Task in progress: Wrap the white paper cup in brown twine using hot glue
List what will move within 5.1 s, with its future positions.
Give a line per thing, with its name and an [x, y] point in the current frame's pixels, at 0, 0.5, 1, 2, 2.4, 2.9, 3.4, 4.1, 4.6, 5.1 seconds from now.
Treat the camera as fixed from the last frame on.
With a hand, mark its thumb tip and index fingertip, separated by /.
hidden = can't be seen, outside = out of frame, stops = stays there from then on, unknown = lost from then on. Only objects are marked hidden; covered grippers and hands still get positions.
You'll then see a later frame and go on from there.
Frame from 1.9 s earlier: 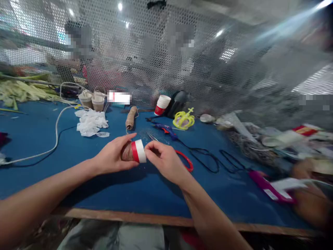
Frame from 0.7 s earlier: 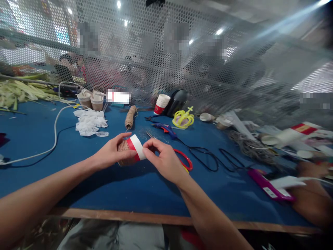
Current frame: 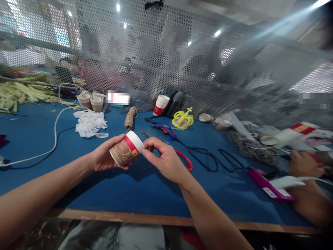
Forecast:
twine-wrapped red and white paper cup: [127, 149] [136, 140] [141, 135] [137, 168] [138, 176] [135, 165] [138, 162] [132, 146] [131, 145] [130, 142]
scissors with red and yellow handles: [181, 156] [181, 156] [181, 156] [181, 156] [181, 156] [181, 156] [181, 156] [167, 153] [166, 149] [163, 140]
left hand: [125, 133]/[137, 151] [127, 134]/[126, 144] [129, 147]/[128, 146] [131, 181]/[144, 165] [129, 189]/[146, 174] [128, 175]/[143, 160] [131, 170]/[146, 156] [134, 157]/[136, 144] [132, 156]/[137, 144] [129, 148]/[136, 141]
right hand: [143, 149]/[143, 152] [148, 143]/[148, 147] [150, 141]/[149, 142] [142, 146]/[138, 145] [138, 153]/[139, 155] [145, 147]/[145, 149] [143, 145]/[143, 148] [168, 157]/[166, 148] [168, 155]/[167, 144] [155, 141]/[153, 133]

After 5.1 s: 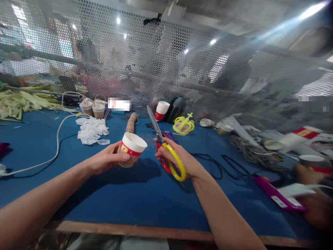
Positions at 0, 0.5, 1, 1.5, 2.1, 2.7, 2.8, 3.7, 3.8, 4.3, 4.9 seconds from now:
twine-wrapped red and white paper cup: [131, 149] [133, 152] [132, 153] [131, 154] [131, 154] [131, 154] [131, 154] [129, 149] [128, 147] [127, 146] [133, 156]
scissors with red and yellow handles: [164, 147] [162, 162] [163, 161] [164, 162] [165, 163] [165, 163] [165, 163] [165, 157] [165, 156] [175, 165] [184, 174]
left hand: [130, 156]/[137, 148] [130, 161]/[138, 153] [128, 166]/[138, 154] [127, 166]/[138, 152] [126, 167]/[138, 152] [126, 167]/[137, 153] [126, 167]/[137, 152] [124, 156]/[134, 148] [125, 154]/[133, 147] [127, 153]/[131, 143] [141, 165]/[135, 149]
right hand: [157, 148]/[154, 140] [151, 167]/[151, 154] [152, 170]/[152, 154] [153, 174]/[154, 153] [152, 171]/[155, 155] [153, 169]/[155, 156] [152, 169]/[156, 156] [154, 163]/[158, 151] [154, 164]/[157, 150] [174, 168]/[172, 160] [148, 155]/[145, 145]

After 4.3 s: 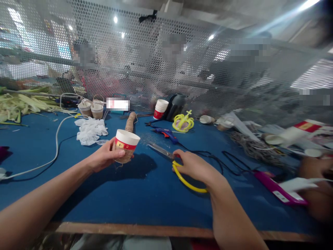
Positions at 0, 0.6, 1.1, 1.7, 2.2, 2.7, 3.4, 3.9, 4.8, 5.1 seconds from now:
twine-wrapped red and white paper cup: [125, 146] [132, 155] [135, 157] [135, 164] [134, 163] [133, 145] [134, 146] [134, 155] stops
scissors with red and yellow handles: [175, 164] [183, 186] stops
blue hot glue gun: [166, 134] [166, 134] [166, 134] [163, 131] [167, 128] [183, 139] [184, 144] [167, 155] [165, 156] [164, 156]
left hand: [125, 153]/[130, 143] [140, 164]/[134, 149] [129, 148]/[135, 142] [133, 167]/[129, 167] [133, 165]/[130, 167] [134, 155]/[133, 153] [134, 157]/[133, 154] [136, 164]/[136, 161] stops
right hand: [174, 167]/[172, 158] [147, 154]/[144, 145] [148, 148]/[149, 153] [163, 131]/[164, 130] [169, 135]/[170, 131] [169, 146]/[166, 148] [169, 150]/[166, 152] [160, 164]/[164, 168] [159, 163]/[161, 168] [159, 164]/[159, 167]

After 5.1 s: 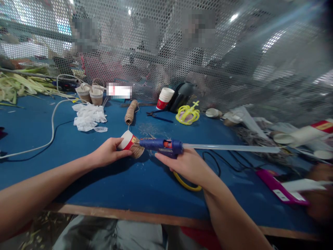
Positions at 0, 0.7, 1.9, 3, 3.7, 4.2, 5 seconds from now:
left hand: [133, 153]/[133, 149] [133, 153]/[132, 149] [133, 154]/[134, 144] [132, 154]/[134, 144] [133, 154]/[134, 144] [132, 154]/[133, 139] [132, 154]/[133, 139]
right hand: [157, 154]/[158, 157] [157, 154]/[159, 157] [157, 153]/[163, 163] [156, 157]/[158, 163] [156, 156]/[165, 165] [157, 150]/[166, 159] [157, 154]/[171, 167]

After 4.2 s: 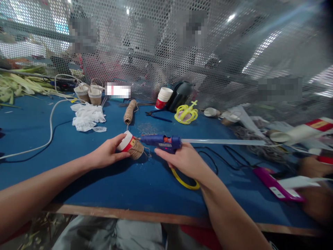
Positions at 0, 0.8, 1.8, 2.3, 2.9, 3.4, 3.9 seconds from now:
blue hot glue gun: [164, 142] [164, 145] [163, 147] [161, 148] [165, 144] [164, 142] [170, 129]
right hand: [156, 150]/[165, 158] [156, 153]/[170, 166] [155, 156]/[163, 166] [154, 158]/[165, 168] [156, 152]/[171, 164] [156, 149]/[163, 159] [162, 138]/[163, 140]

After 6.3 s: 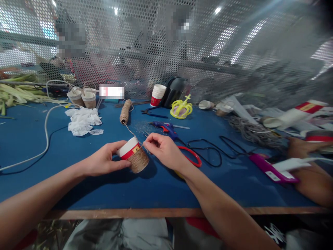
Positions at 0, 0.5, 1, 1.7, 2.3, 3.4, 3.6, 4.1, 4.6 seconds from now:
twine-wrapped red and white paper cup: [134, 155] [134, 156] [135, 155] [132, 146] [129, 146] [128, 142] [126, 141] [130, 149] [128, 145]
left hand: [133, 164]/[135, 154] [132, 164]/[136, 153] [132, 164]/[136, 153] [132, 164]/[135, 149] [129, 152]/[132, 148] [126, 152]/[133, 148] [126, 151]/[130, 149] [130, 154]/[134, 153] [128, 151]/[130, 149]
right hand: [144, 143]/[146, 148] [142, 145]/[145, 150] [142, 142]/[143, 142] [136, 152]/[135, 139] [131, 158]/[133, 134] [138, 150]/[137, 133] [143, 142]/[144, 132] [167, 131]/[167, 129] [154, 141]/[151, 141]

